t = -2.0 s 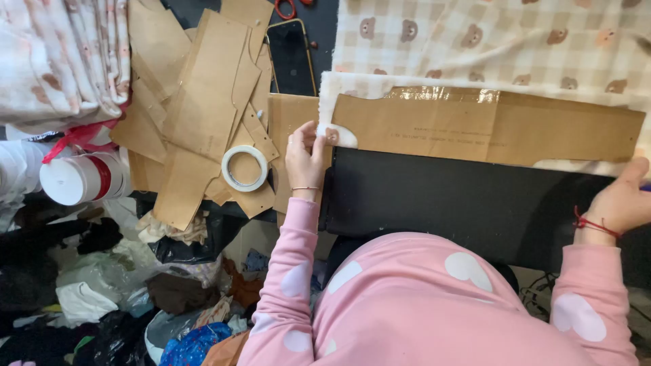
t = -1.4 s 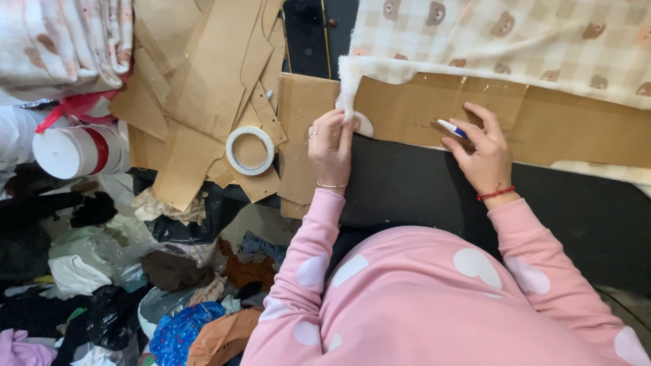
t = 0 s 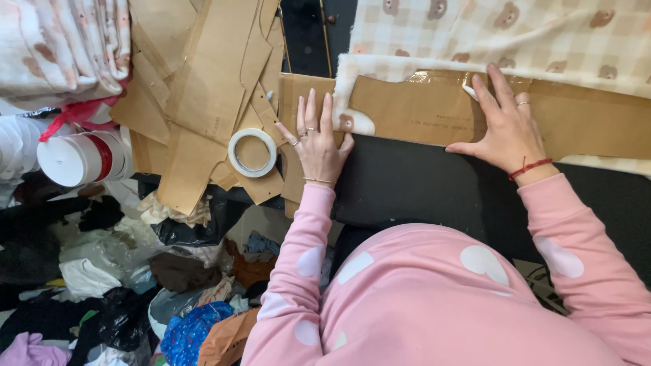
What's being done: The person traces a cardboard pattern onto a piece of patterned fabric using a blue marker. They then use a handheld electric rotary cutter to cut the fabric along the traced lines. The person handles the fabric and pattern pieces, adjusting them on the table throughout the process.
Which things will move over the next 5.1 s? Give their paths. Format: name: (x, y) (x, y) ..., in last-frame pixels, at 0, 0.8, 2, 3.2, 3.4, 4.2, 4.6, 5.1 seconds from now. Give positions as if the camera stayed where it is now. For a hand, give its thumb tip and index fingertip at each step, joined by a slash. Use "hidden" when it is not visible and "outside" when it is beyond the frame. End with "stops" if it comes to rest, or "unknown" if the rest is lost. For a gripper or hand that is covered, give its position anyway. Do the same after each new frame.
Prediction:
blue pen with white cap: (472, 94) (474, 94) (448, 83) outside outside outside outside outside
small rectangular cardboard pattern pieces: (301, 137) (278, 127) (292, 137) stops
bear-print checkered fabric: (503, 39) (521, 26) (565, 38) stops
left hand: (346, 132)/(328, 96) (355, 63)/(343, 49) (323, 91)/(323, 75) (643, 155)/outside (648, 154)/outside (576, 150)/(607, 141) (586, 157)/(618, 145) (528, 152)/(555, 122)
right hand: (451, 152)/(477, 79) (452, 153)/(478, 77) (427, 91)/(437, 66) outside outside outside outside outside

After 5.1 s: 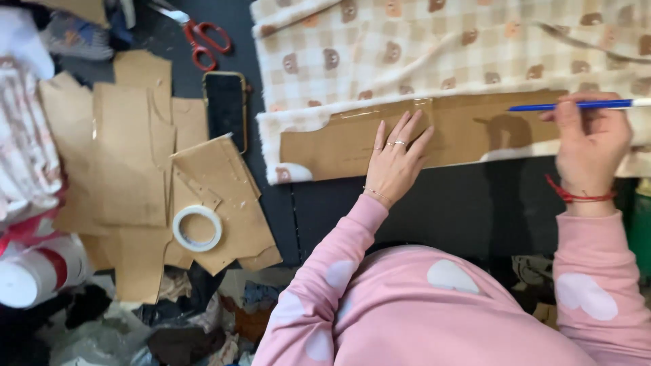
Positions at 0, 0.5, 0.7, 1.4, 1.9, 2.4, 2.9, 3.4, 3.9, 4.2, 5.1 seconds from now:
blue pen with white cap: (585, 105) (394, 99) (469, 92) (315, 124) (357, 97) (292, 122) (319, 163) (326, 193) (362, 184) (346, 198) (356, 155)
short cardboard bodice pattern: (132, 155) (132, 155) (132, 155) (132, 155) (132, 155) (132, 155) (132, 155) (132, 155) (132, 155) (123, 175) (270, 144)
left hand: (423, 157)/(431, 128) (371, 162)/(365, 135) (367, 164)/(363, 136) (346, 172)/(299, 141) (339, 173)/(305, 147) (336, 177)/(304, 151) (276, 161)/(281, 155) (272, 162)/(279, 152) (188, 192)/(177, 185) (136, 224)/(87, 255) (284, 211)/(281, 213)
right hand: (558, 107)/(562, 108) (380, 102)/(380, 99) (453, 90)/(454, 87) (305, 130)/(302, 124) (343, 101)/(346, 98) (283, 137)/(284, 134) (304, 165)/(307, 157) (312, 190)/(312, 186) (341, 182)/(346, 179) (325, 194)/(325, 188) (332, 163)/(331, 142)

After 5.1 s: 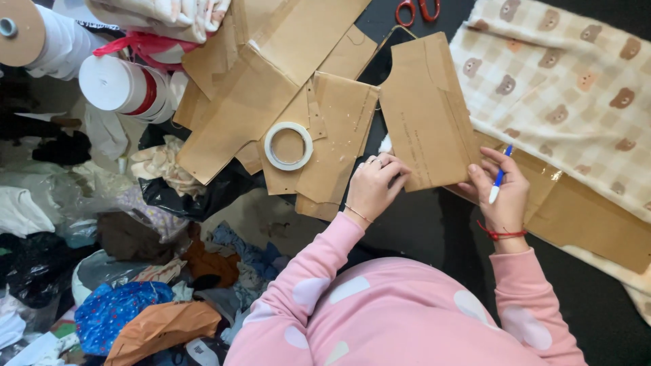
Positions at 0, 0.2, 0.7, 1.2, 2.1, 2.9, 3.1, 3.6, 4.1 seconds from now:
blue pen with white cap: (500, 175) (516, 174) (455, 142) (393, 189) (390, 170) (649, 236) (632, 212) (617, 208) (606, 209)
long tapered cardboard pattern: (280, 69) (280, 69) (280, 69) (277, 46) (267, 18) (536, 194) (542, 185) (534, 192) (528, 194)
short cardboard bodice pattern: (429, 114) (449, 97) (392, 72) (351, 119) stops
left hand: (408, 176)/(404, 175) (395, 182)/(392, 182) (356, 178)/(352, 178) (291, 76)/(277, 33) (215, 41)/outside (409, 141)/(409, 117) (408, 119)/(414, 102) (425, 125)/(430, 115) (427, 128)/(432, 117)
right hand: (473, 167)/(483, 150) (489, 161)/(499, 146) (427, 131)/(438, 113) (370, 191)/(374, 176) (365, 179)/(369, 160) (612, 199)/(618, 182) (615, 207)/(617, 193) (594, 207)/(597, 194) (590, 205)/(586, 189)

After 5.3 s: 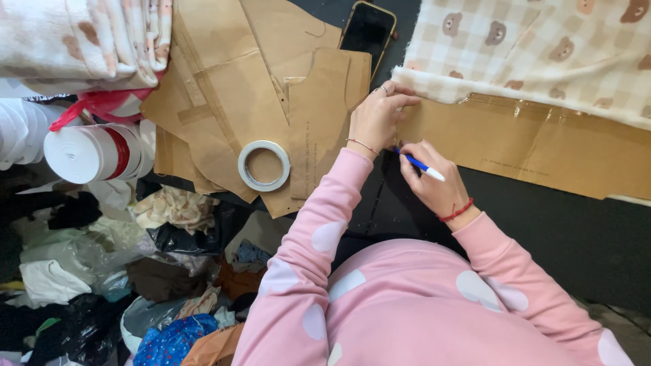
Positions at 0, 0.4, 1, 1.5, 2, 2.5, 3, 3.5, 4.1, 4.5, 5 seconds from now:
blue pen with white cap: (419, 165) (476, 171) (592, 180) (619, 218) (597, 239) (579, 234) (596, 253) (472, 252) (472, 249) (501, 257) outside
roll of white tape: (263, 166) (263, 166) (270, 157) (472, 227) (453, 252) (448, 251) (449, 248) (433, 222) (422, 214) (348, 172) (278, 132)
small piece of tape: hidden hidden hidden hidden hidden hidden hidden hidden (448, 217) (470, 222) (635, 175)
left hand: (398, 115)/(415, 101) (364, 126)/(375, 114) (282, 182)/(271, 173) (435, 236)/(437, 226) (437, 243)/(430, 246) (441, 252)/(428, 248) (441, 249)/(429, 246) (439, 231)/(428, 221) (441, 217)/(443, 212) (366, 161)/(365, 157) (373, 137)/(371, 129)
right hand: (403, 159)/(404, 150) (452, 166)/(449, 161) (589, 182)/(597, 161) (596, 221)/(554, 209) (483, 232)/(519, 232) (480, 221)/(491, 237) (511, 232)/(515, 242) (454, 221)/(462, 214) (458, 211)/(461, 213) (487, 210)/(484, 217) outside/(649, 181)

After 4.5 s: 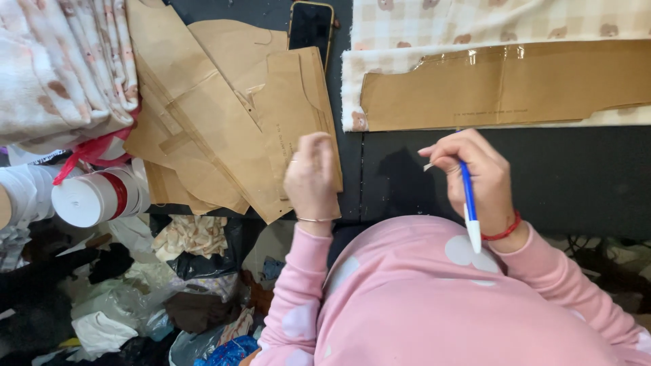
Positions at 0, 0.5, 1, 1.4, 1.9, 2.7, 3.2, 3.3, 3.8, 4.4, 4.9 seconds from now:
blue pen with white cap: (469, 193) (644, 113) (641, 93) (370, 79) (506, 35) (622, 125) outside stops
long tapered cardboard pattern: (509, 83) (509, 83) (538, 88) (515, 147) (528, 98) (636, 264) outside (584, 336) outside hidden hidden
roll of white tape: (307, 148) (242, 128) stops
small piece of tape: (428, 167) (567, 79) (567, 78) hidden hidden hidden hidden hidden hidden hidden hidden
bear-print checkered fabric: (507, 23) (507, 23) (507, 23) (507, 23) (507, 23) (507, 23) (507, 23) (507, 23) (507, 23) (507, 23) outside
left hand: (327, 141)/(326, 138) (331, 119)/(327, 113) (414, 124)/(408, 116) (430, 226)/(426, 214) (384, 176)/(392, 151) outside outside outside outside (600, 189)/(630, 154) (608, 181)/outside
right hand: (440, 151)/(439, 158) (618, 79)/(586, 82) (586, 82)/(588, 84) (395, 98)/(400, 87) (502, 57)/(534, 40) outside outside outside/(647, 364) outside (623, 180)/(644, 160) outside

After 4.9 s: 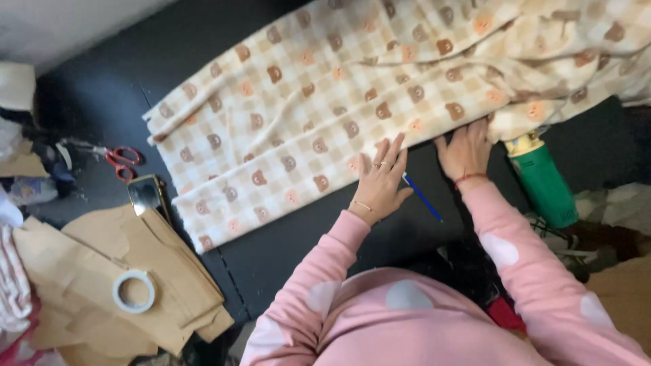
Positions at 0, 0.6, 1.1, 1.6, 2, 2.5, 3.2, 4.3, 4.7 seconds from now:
bear-print checkered fabric: (392, 91) (364, 120) stops
green electric rotary cutter: (541, 178) (517, 188) (550, 264) (459, 221) (450, 196) (449, 191) (440, 172) (427, 138) (461, 125)
left hand: (408, 192)/(402, 147) (403, 168)/(400, 139) (423, 199)/(425, 182) (401, 191)/(406, 180) (403, 170)/(409, 156) (401, 170)/(409, 159) stops
right hand: (432, 137)/(452, 107) (499, 194)/(543, 173) (539, 256)/(550, 251) (452, 227)/(456, 214) (443, 204)/(452, 193) (443, 199)/(451, 189) (433, 177)/(441, 173) (424, 142)/(428, 139) (462, 137)/(463, 119)

